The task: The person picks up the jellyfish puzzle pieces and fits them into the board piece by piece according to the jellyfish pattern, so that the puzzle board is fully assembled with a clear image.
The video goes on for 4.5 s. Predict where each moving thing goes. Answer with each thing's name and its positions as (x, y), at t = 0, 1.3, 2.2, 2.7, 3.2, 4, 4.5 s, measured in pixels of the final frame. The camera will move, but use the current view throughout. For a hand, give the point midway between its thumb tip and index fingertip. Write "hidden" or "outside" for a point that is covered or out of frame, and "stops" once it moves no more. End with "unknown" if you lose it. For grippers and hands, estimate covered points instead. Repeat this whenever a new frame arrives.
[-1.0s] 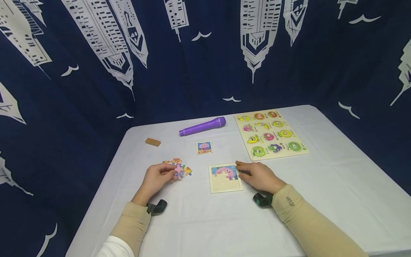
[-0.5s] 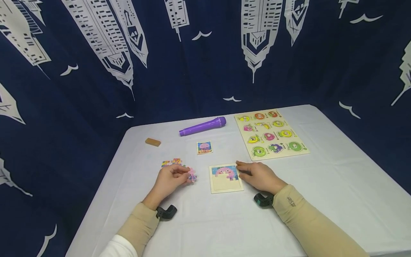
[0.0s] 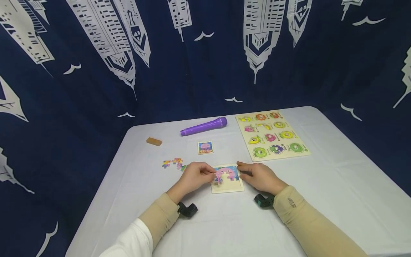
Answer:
pink jellyfish-body puzzle piece: (218, 181) (227, 178) stops
left hand: (219, 175) (228, 174) (229, 176) (228, 175) (227, 175) (193, 156) (178, 165)

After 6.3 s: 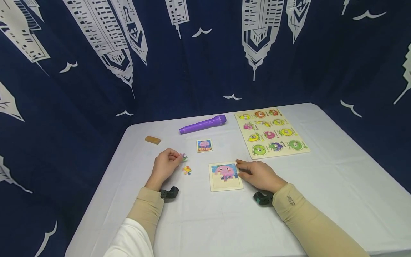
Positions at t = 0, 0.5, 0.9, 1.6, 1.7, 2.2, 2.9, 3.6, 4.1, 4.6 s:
blue and green puzzle piece: (182, 157) (212, 174) (215, 176) stops
left hand: (185, 157) (215, 166) (222, 173) (224, 175) (224, 176) (224, 176) (222, 172) (224, 178) stops

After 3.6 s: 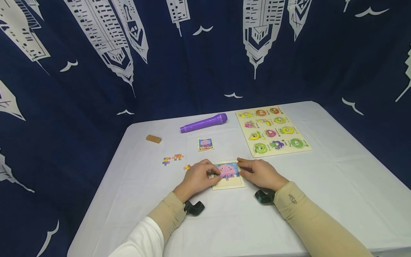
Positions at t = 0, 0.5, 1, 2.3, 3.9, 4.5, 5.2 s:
yellow and orange corner puzzle piece with blue tab: (187, 168) (187, 168) (187, 168) (187, 168) (197, 170) stops
left hand: (225, 177) (225, 176) (225, 176) (187, 164) (200, 169) (201, 172) (171, 155)

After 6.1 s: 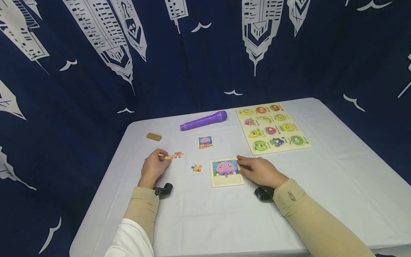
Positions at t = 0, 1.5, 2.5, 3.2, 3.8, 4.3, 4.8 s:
orange, yellow and blue corner puzzle piece: (168, 158) (217, 175) (236, 179) stops
left hand: (173, 157) (220, 167) (241, 174) (240, 175) (237, 173) (242, 177) (241, 178)

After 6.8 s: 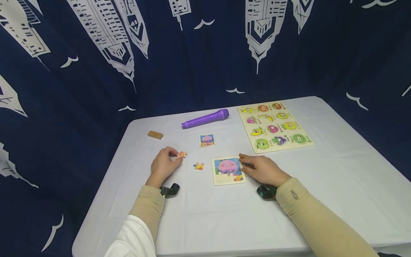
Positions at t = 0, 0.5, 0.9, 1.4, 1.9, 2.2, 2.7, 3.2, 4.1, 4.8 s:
orange and pink puzzle piece: (182, 155) (187, 156) (190, 153) (201, 160) (223, 174) (228, 176) stops
left hand: (184, 156) (188, 154) (194, 152) (206, 158) (224, 170) (230, 174) (233, 176) (233, 178) (234, 181) (223, 170)

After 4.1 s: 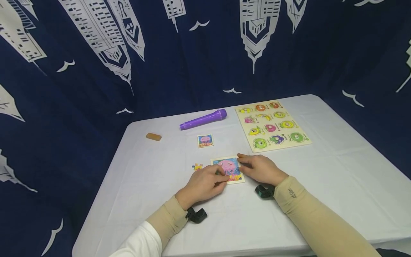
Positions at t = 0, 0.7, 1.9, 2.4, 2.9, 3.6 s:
yellow and orange corner puzzle piece with blue tab: (198, 167) hidden (199, 165) (200, 166) (218, 178) hidden
left hand: (232, 181) (221, 170) (202, 166) (204, 164) (221, 173) unknown

